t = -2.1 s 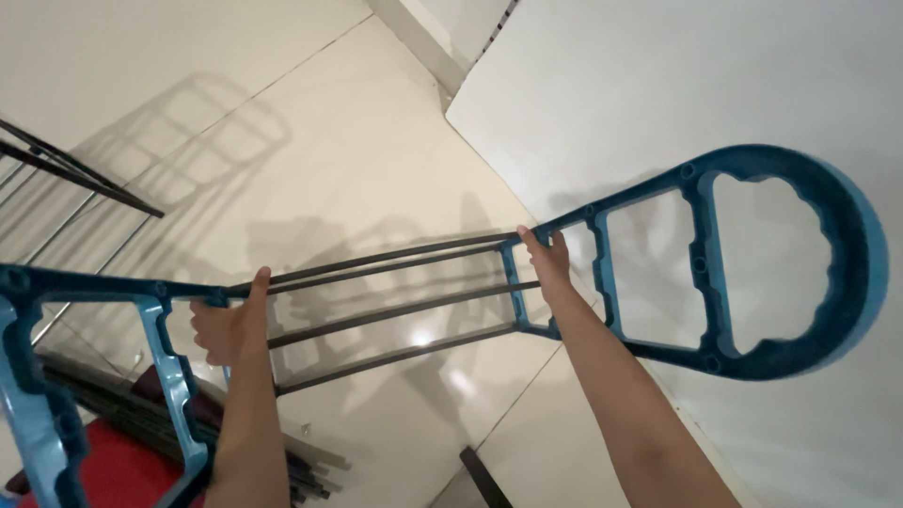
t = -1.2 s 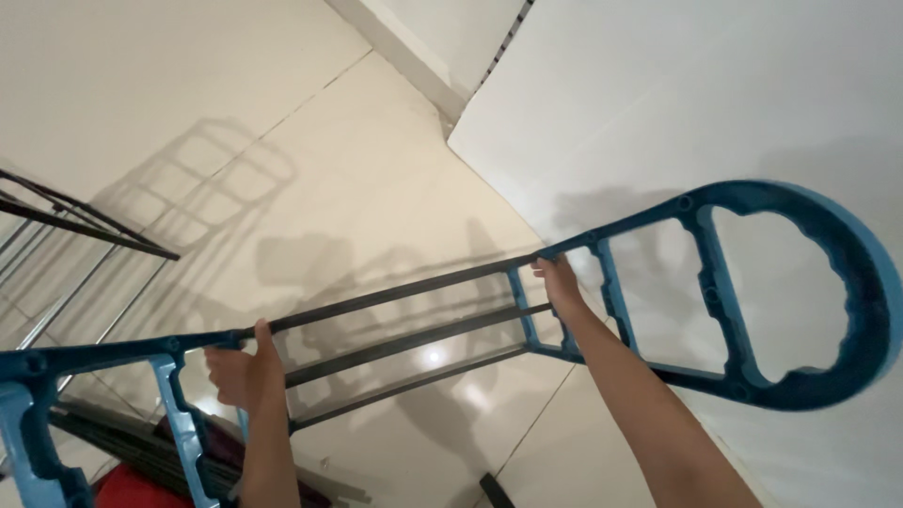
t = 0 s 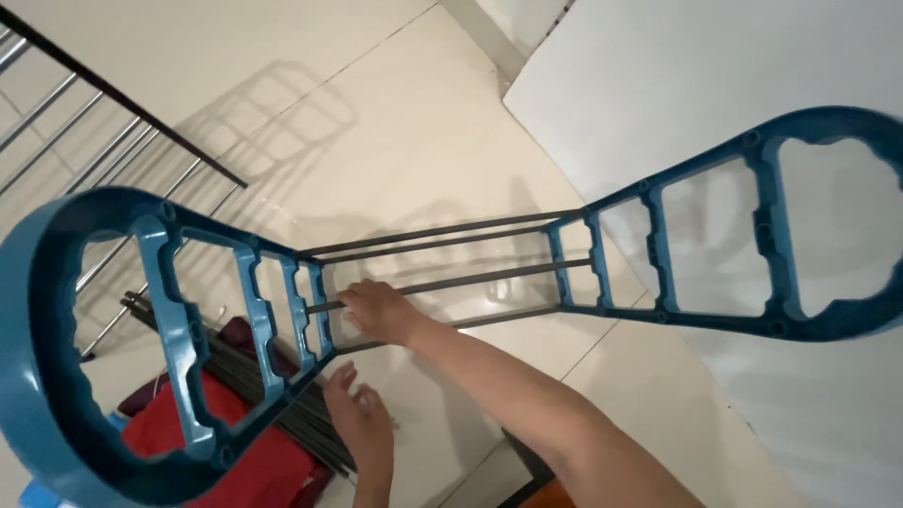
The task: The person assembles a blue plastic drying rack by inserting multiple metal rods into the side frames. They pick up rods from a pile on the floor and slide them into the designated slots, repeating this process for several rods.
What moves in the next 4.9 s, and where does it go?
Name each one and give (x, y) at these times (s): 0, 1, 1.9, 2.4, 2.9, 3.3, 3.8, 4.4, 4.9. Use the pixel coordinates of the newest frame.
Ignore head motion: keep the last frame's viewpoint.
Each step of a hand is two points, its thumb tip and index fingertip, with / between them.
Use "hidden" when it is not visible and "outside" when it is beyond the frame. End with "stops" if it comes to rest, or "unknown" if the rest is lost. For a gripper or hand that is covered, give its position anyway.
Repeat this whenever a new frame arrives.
blue plastic rack with dark rods: (444, 279) (441, 282) (435, 281) (435, 281) (431, 282) (436, 273) (441, 282) (432, 264) (432, 264)
dark metal rod: (449, 284) (445, 287) (442, 280) (442, 281) (437, 283) (438, 278) (448, 289) (432, 276) (432, 276)
left hand: (367, 392)/(349, 365) (351, 399)/(343, 381) (344, 308)/(316, 294) (353, 301)/(332, 300) (353, 304)/(332, 302) (378, 329)/(335, 300) (362, 389)/(337, 370) (339, 438)/(322, 418) (344, 443)/(341, 426)
right hand: (348, 317)/(341, 300) (320, 317)/(315, 307) (575, 256)/(590, 238) (544, 260)/(563, 236) (545, 268)/(557, 264) (545, 266)/(559, 245) (516, 317)/(503, 275) (461, 341)/(438, 320) (469, 378)/(451, 371)

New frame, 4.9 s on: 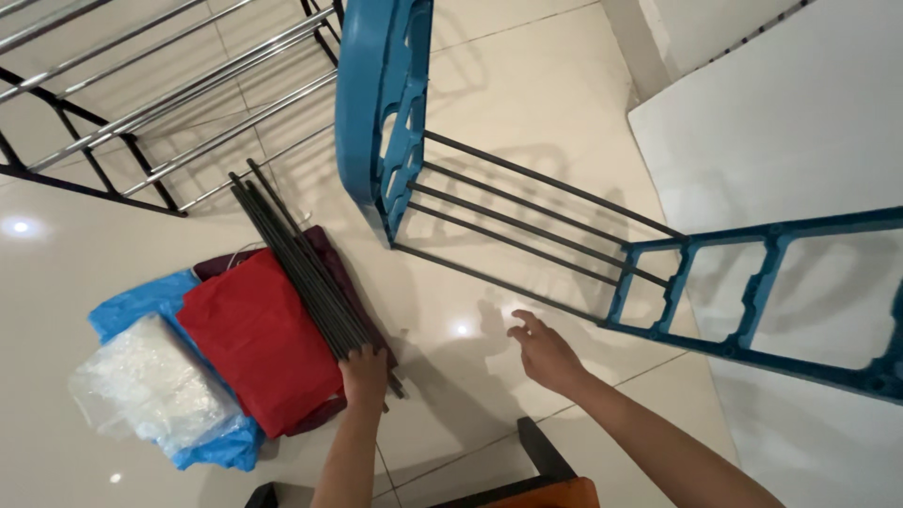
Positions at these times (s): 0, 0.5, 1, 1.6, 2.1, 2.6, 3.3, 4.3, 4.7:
dark metal rod: hidden hidden (385, 312) (434, 353) (525, 361) (552, 321) (530, 300) stops
left hand: (376, 371)/(377, 354) (384, 366)/(390, 352) (475, 377)/(480, 371) (407, 349)/(410, 341) (466, 341)/(474, 335) (376, 276)/(351, 248) (400, 256)/(364, 230) (403, 254)/(365, 233) (399, 249)/(364, 231)
right hand: (528, 348)/(511, 335) (539, 356)/(523, 344) (491, 371)/(487, 387) (578, 414)/(583, 414) (517, 366)/(523, 371) (531, 319)/(534, 316) (513, 301)/(519, 298) stops

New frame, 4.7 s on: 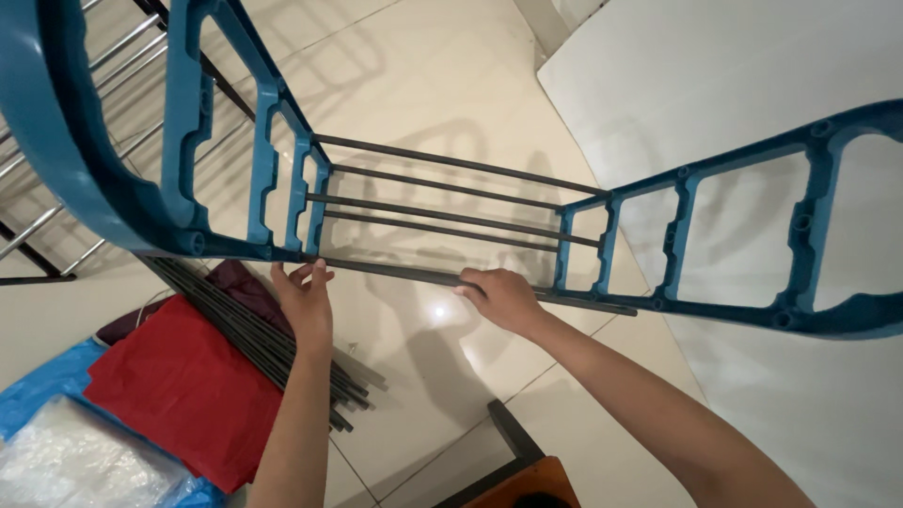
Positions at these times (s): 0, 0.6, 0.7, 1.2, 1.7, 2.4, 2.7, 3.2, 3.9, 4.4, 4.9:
blue plastic rack with dark rods: (446, 220) (447, 222) (446, 222) (433, 217) (426, 213) (428, 215) (426, 216) (426, 217) (428, 217) stops
dark metal rod: (473, 285) (463, 283) (458, 283) (439, 280) (429, 274) (417, 265) (415, 267) (416, 267) (421, 267) (425, 267) (428, 277)
left hand: (321, 262)/(282, 251) (327, 268)/(269, 255) (323, 267)/(273, 255) (397, 281)/(392, 272) (395, 272)/(391, 271) (378, 263)/(375, 264) (378, 263)/(374, 264) (382, 264)/(377, 263) (396, 265)/(387, 264) (404, 266)/(400, 266) (405, 276)/(402, 275)
right hand: (457, 290)/(462, 284) (453, 291)/(459, 286) (451, 290)/(456, 283) (447, 294)/(444, 281) (586, 288)/(580, 279) (566, 287)/(561, 283) (560, 288)/(563, 289) (567, 285)/(561, 282) (578, 294)/(588, 264) (563, 292)/(578, 290) (579, 299)/(576, 292)

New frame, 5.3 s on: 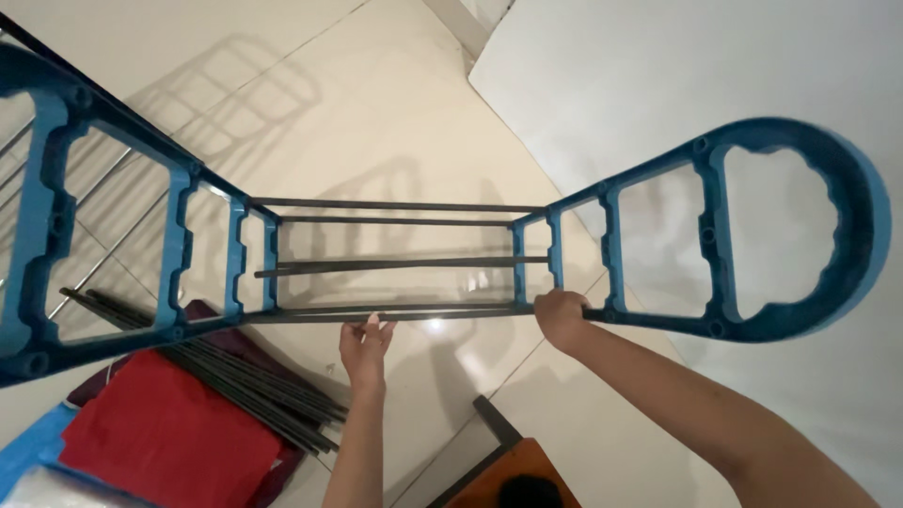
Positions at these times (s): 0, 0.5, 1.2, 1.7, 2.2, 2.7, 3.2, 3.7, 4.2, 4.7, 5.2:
blue plastic rack with dark rods: (398, 260) (407, 275) (402, 284) (402, 284) (401, 283) (402, 280) (403, 282) (406, 284) (419, 284) stops
dark metal rod: (401, 264) (408, 257) (388, 265) (385, 262) (383, 258) (387, 256) (392, 259) (394, 261) (395, 264) (385, 263) (381, 260)
left hand: (374, 318)/(371, 316) (404, 349)/(407, 354) (284, 297)/(281, 295) (288, 294)/(287, 292) (289, 294)/(289, 290) (290, 292)/(275, 281) (256, 297)/(261, 293) (261, 293)/(264, 288) (277, 298)/(277, 288) stops
right hand: (556, 316)/(554, 307) (471, 284)/(458, 269) (438, 282)/(443, 283) (440, 280)/(443, 282) (445, 279)/(445, 282) (442, 277)/(443, 279) (441, 279)/(441, 280) (417, 285)/(408, 279) stops

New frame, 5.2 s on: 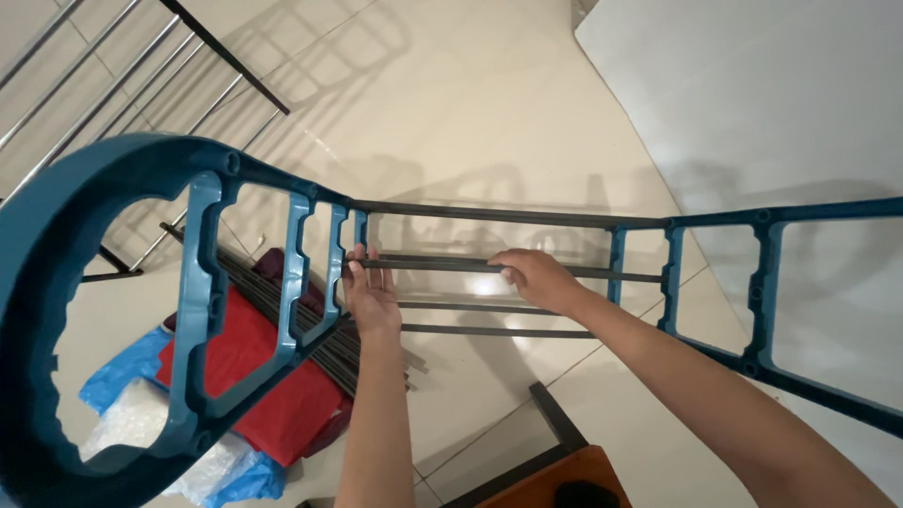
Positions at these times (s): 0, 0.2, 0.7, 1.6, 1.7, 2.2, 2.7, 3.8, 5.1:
left hand: (352, 265)/(352, 255) (351, 265)/(352, 254) (352, 265)/(349, 252) (387, 285)/(390, 283) (370, 291)/(363, 277) (355, 305)/(331, 264) (360, 311)/(334, 261) (367, 304)/(345, 259) (411, 274)/(391, 268)
right hand: (507, 273)/(493, 264) (507, 272)/(493, 265) (507, 274)/(492, 263) (507, 281)/(490, 268) (492, 277)/(483, 270) (373, 263)/(374, 261) (368, 257)/(359, 255) (368, 256)/(368, 251) (526, 285)/(539, 295)

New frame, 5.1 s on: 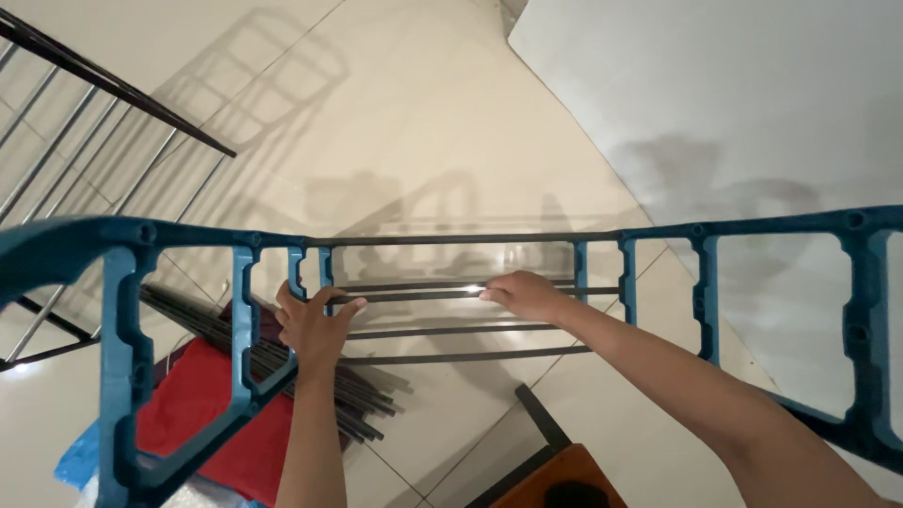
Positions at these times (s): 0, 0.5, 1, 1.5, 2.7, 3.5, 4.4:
blue plastic rack with dark rods: (456, 294) (457, 286) (458, 281) (461, 285) (457, 276) stops
right hand: (482, 297)/(499, 304) (470, 292)/(482, 296) (501, 290)/(505, 282) (602, 278)/(633, 240) (602, 275)/(599, 258) (601, 271)/(605, 259) (606, 271)/(623, 248)

